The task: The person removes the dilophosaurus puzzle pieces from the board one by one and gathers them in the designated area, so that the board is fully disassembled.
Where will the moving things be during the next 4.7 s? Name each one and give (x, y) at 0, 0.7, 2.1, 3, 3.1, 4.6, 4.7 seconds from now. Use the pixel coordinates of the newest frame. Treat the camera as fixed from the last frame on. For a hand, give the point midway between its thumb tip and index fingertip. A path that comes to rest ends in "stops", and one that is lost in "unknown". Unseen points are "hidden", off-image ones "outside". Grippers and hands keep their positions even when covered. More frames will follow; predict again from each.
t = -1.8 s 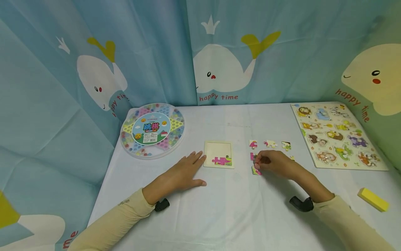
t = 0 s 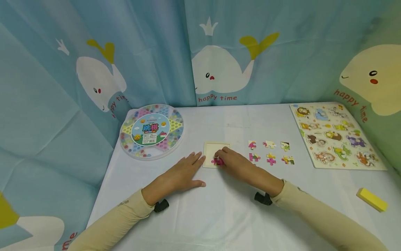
pink edge puzzle piece: (217, 162) (219, 160) (260, 152) (273, 172) stops
right hand: (226, 163) (226, 163) (271, 153) (282, 170) (282, 170) (233, 162) (233, 163)

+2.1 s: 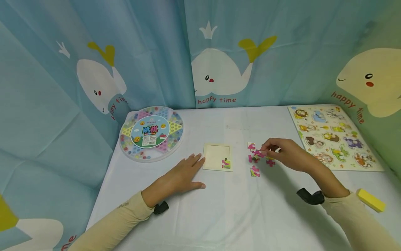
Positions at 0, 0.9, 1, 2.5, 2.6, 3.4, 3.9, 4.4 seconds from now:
pink edge puzzle piece: (259, 153) (273, 173) stops
green and pink corner puzzle piece: (226, 164) (226, 164) (226, 164) (226, 162) (226, 163) (227, 162) (268, 156) hidden
right hand: (270, 154) (281, 171) (281, 171) (232, 164) (232, 165) (237, 160) (277, 154) unknown

